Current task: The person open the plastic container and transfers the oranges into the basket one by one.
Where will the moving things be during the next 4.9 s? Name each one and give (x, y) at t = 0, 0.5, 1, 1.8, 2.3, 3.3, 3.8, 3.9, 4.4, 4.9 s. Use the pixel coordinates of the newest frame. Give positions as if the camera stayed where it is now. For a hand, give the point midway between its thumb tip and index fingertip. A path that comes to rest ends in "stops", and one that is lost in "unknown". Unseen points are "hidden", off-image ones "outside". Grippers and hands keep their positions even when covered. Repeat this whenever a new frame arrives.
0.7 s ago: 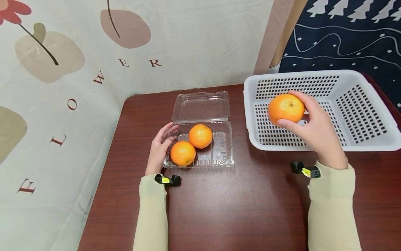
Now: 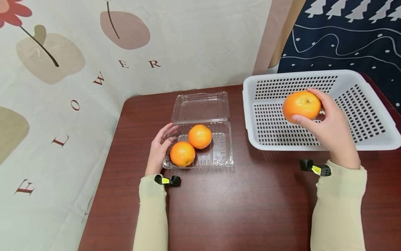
orange: (302, 107) (312, 106) (320, 107) (328, 110) (329, 112) (327, 114) (325, 116) (325, 117) stops
right hand: (296, 103) (307, 103) (317, 102) (324, 102) (326, 105) (321, 108) (319, 109) (318, 110) stops

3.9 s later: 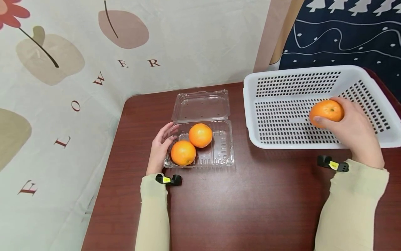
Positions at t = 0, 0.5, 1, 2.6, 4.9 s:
orange: (327, 114) (324, 116) (325, 116) (319, 121) hidden
right hand: (320, 107) (318, 108) (318, 109) (311, 118) unknown

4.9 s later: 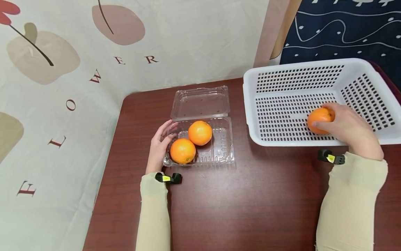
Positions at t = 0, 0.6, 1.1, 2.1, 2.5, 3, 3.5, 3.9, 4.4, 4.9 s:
orange: hidden (322, 121) (323, 121) (328, 121) (331, 125) stops

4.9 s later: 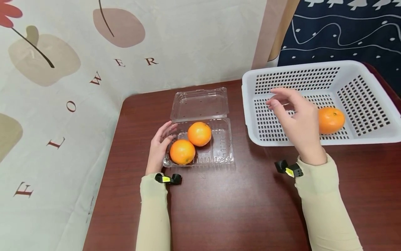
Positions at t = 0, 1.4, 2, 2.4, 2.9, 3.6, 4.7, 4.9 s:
right hand: (266, 96) (218, 125) (210, 131) (201, 138) (198, 141) (198, 134) (194, 134) (194, 134)

